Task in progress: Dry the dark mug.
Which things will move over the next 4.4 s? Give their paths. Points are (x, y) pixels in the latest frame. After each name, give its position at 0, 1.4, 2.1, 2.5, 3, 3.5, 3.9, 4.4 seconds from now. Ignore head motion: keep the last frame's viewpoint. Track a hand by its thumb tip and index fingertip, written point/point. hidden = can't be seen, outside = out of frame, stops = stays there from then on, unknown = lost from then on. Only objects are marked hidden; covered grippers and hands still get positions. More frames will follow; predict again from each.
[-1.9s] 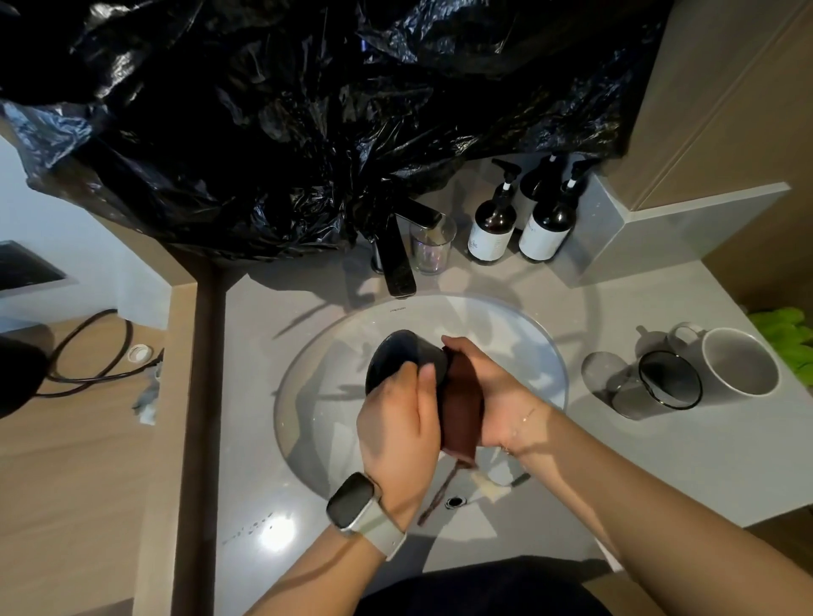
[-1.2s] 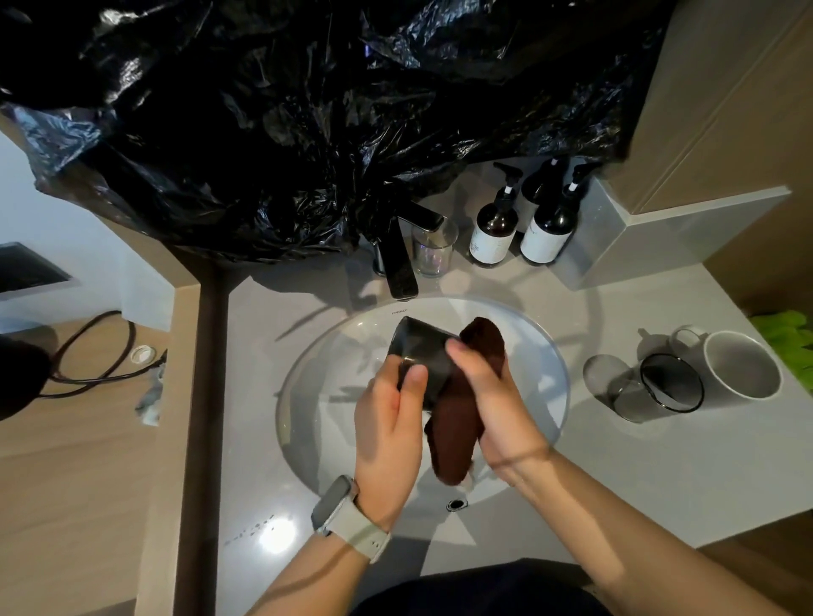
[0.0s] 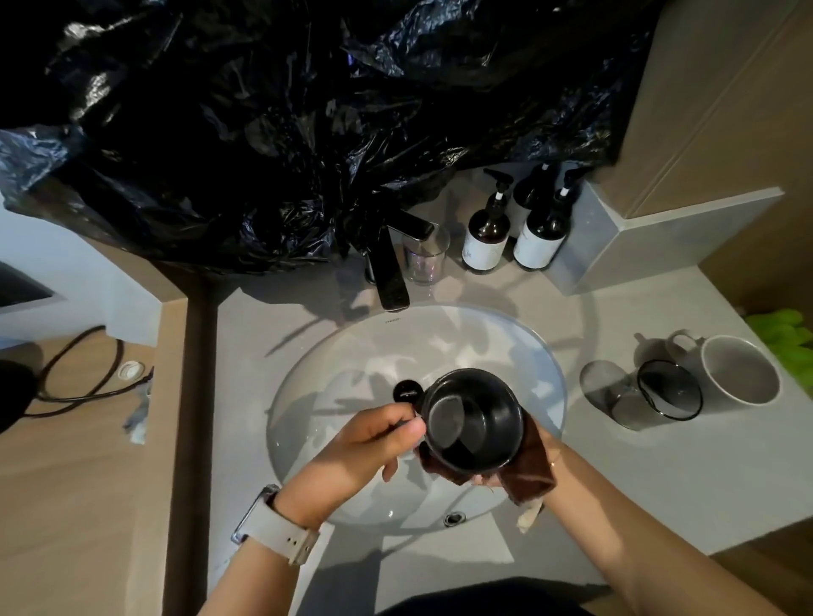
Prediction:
dark mug: (470, 422) (428, 426) (429, 410) (411, 399) (415, 396) (580, 367) (676, 283) (698, 295)
brown cloth: (523, 467) (467, 444) (463, 413) (447, 424) (572, 406) (668, 410) (737, 295) (760, 318)
left hand: (425, 424)/(410, 450) (431, 393)/(425, 430) (408, 380)/(407, 391) (391, 375)/(417, 388) (382, 372)/(424, 388) (526, 329)/(565, 352) (518, 351)/(529, 349) (538, 343)/(544, 340)
right hand: (459, 417)/(417, 452) (441, 467)/(453, 443) (432, 387)/(424, 403) (412, 447)/(422, 429) (539, 392)/(530, 358) (625, 360)/(668, 385) (697, 272)/(728, 286) (717, 295)/(730, 306)

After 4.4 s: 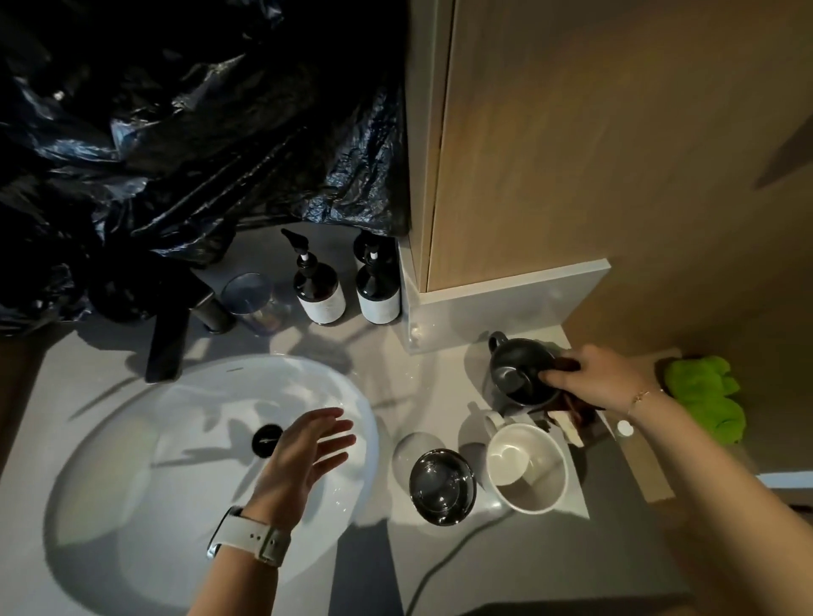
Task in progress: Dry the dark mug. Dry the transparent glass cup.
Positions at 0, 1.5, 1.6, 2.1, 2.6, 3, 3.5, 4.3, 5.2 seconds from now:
brown cloth: (574, 404) (309, 454) (284, 479) (244, 532) (241, 471) (166, 525) (164, 525) (137, 557) (133, 532)
clear iridescent glass cup: (254, 304) (198, 451) (188, 476) (138, 491) (120, 529) (124, 534) (154, 512) stops
left hand: (327, 420)/(344, 414) (227, 479)/(203, 420) (209, 509)/(198, 448) (140, 474)/(173, 487) (119, 542)/(170, 501) (121, 536)/(177, 492) (122, 457)/(179, 479) (125, 471)/(172, 490) (115, 463)/(151, 471)
right hand: (538, 373)/(550, 386) (298, 443)/(297, 425) (273, 468)/(275, 447) (241, 512)/(238, 498) (234, 462)/(244, 440) (167, 522)/(144, 487) (148, 503)/(159, 513) outside/(123, 511) (98, 572)/(106, 510)

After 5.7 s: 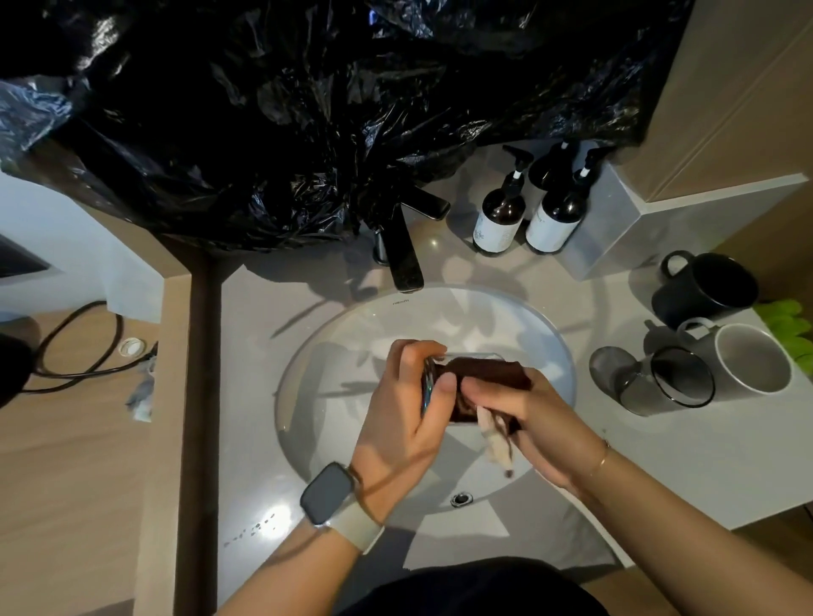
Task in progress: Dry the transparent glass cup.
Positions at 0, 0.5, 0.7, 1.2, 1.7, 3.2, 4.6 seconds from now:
brown cloth: (483, 387) (466, 395) (464, 391) (466, 390) (460, 392) (480, 403) (537, 369)
clear iridescent glass cup: (457, 387) (440, 395) (438, 388) (438, 388) (432, 391) (438, 398) (449, 361)
left hand: (449, 369)/(443, 352) (416, 378)/(418, 368) (418, 370)/(424, 358) (419, 374)/(422, 358) (412, 361)/(420, 364) (372, 363)/(426, 399) (407, 357)/(413, 371)
right hand: (457, 390)/(446, 384) (434, 398)/(423, 388) (431, 406)/(434, 410) (434, 397)/(433, 399) (442, 364)/(448, 416) (471, 381)/(465, 432) (521, 360)/(534, 351)

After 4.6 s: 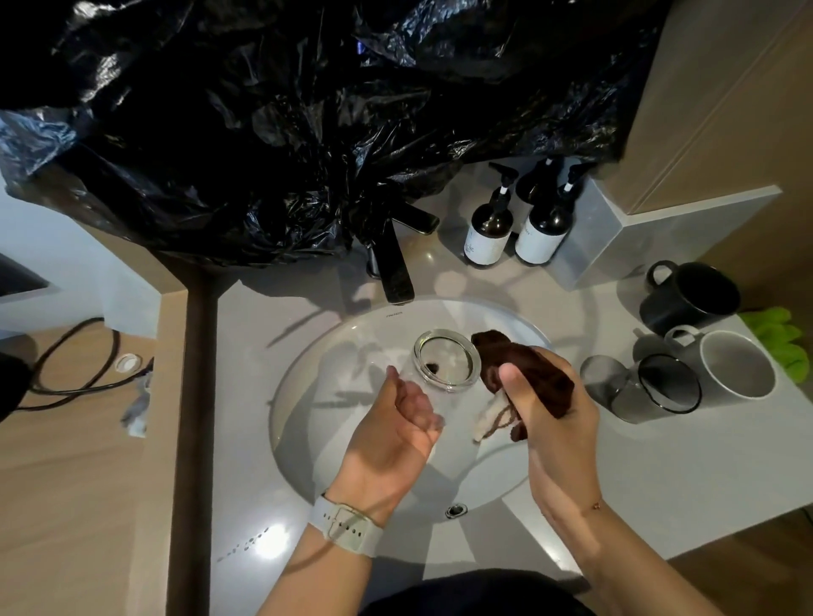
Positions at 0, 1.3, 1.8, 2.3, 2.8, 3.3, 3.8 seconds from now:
brown cloth: (523, 377) (475, 388) (497, 411) (494, 417) (500, 431) (533, 399) (486, 421)
clear iridescent glass cup: (440, 371) (424, 399) (415, 398) (443, 386) (454, 406) (429, 400) (441, 411)
left hand: (399, 368)/(404, 381) (387, 386)/(401, 395) (367, 381)/(385, 402) (449, 387)/(451, 409) (508, 457)/(443, 339) (454, 427)/(435, 361) (462, 456)/(443, 385)
right hand: (508, 369)/(519, 359) (448, 393)/(453, 366) (470, 413)/(480, 388) (478, 381)/(454, 374) (478, 400)/(429, 383) (568, 369)/(520, 362) (459, 412)/(447, 407)

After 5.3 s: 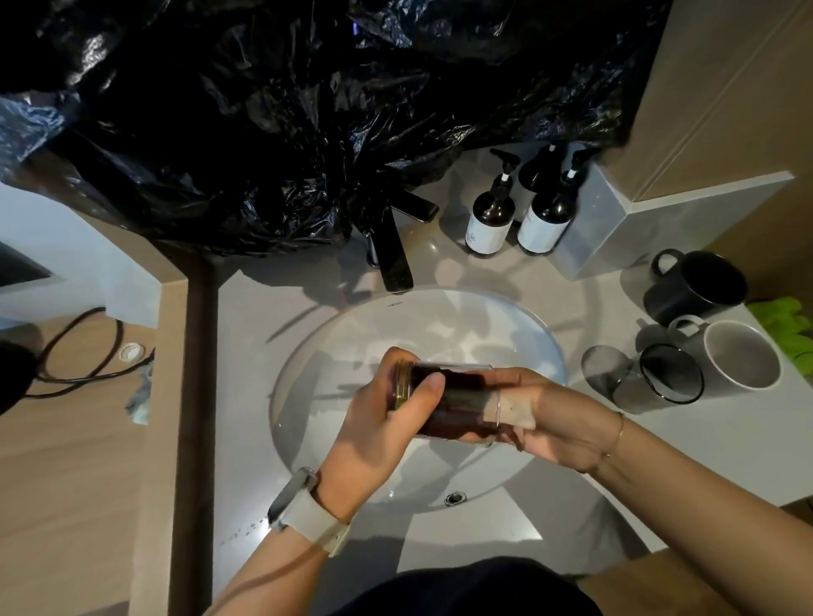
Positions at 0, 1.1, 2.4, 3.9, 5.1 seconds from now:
brown cloth: (462, 406) (473, 411) (469, 381) (478, 390) (420, 262)
clear iridescent glass cup: (445, 401) (450, 407) (441, 384) (454, 395) (386, 349)
left hand: (438, 376)/(426, 384) (424, 368)/(469, 395) (402, 345)/(430, 371) (429, 356)/(448, 390) (359, 337)/(395, 346)
right hand: (466, 411)/(439, 384) (448, 454)/(436, 391) (438, 406)/(441, 391) (456, 372)/(463, 364) (404, 272)/(422, 240)

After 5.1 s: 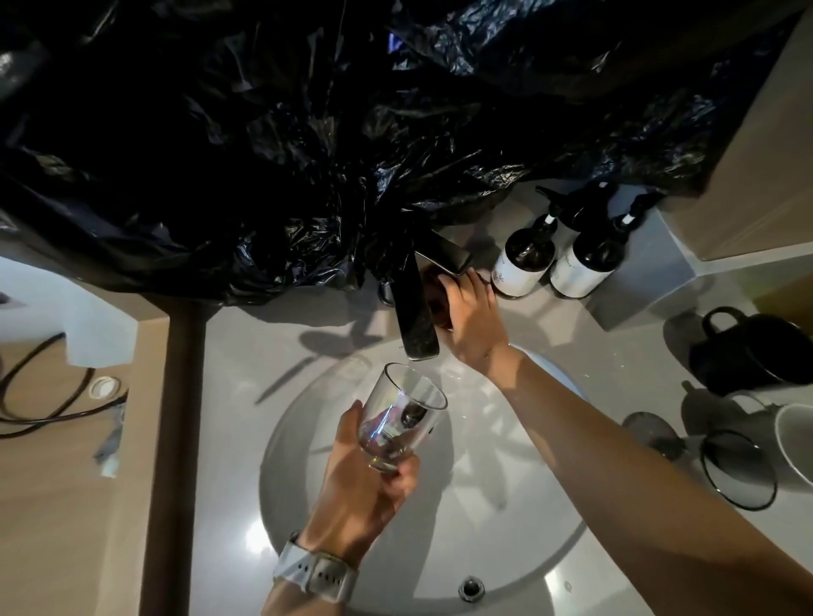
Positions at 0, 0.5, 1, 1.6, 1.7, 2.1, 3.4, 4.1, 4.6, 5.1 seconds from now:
dark mug: (752, 354) (752, 354) (752, 354) (752, 354) (752, 354) (752, 354) (712, 383) (736, 390) stops
clear iridescent glass cup: (400, 415) (439, 465) outside outside outside outside outside outside outside (805, 316)
smoky gray glass: (727, 467) (727, 467) (727, 467) (727, 467) (727, 467) (724, 477) (769, 547) (804, 567) outside (765, 326)
white mug: (788, 445) (788, 445) (788, 445) (788, 445) (788, 445) (788, 445) (773, 464) (787, 469) stops
left hand: (369, 403)/(410, 413) (400, 441)/(445, 464) (669, 591)/outside (756, 552)/(695, 493) (773, 538)/(693, 473) (758, 509)/(705, 447) (675, 386)/(680, 338) outside/(789, 515) outside (796, 350)/(749, 300)
right hand: (422, 318)/(442, 276) (496, 462)/(499, 420) outside outside outside outside (810, 444)/(781, 433) outside outside (792, 343)/(802, 284)

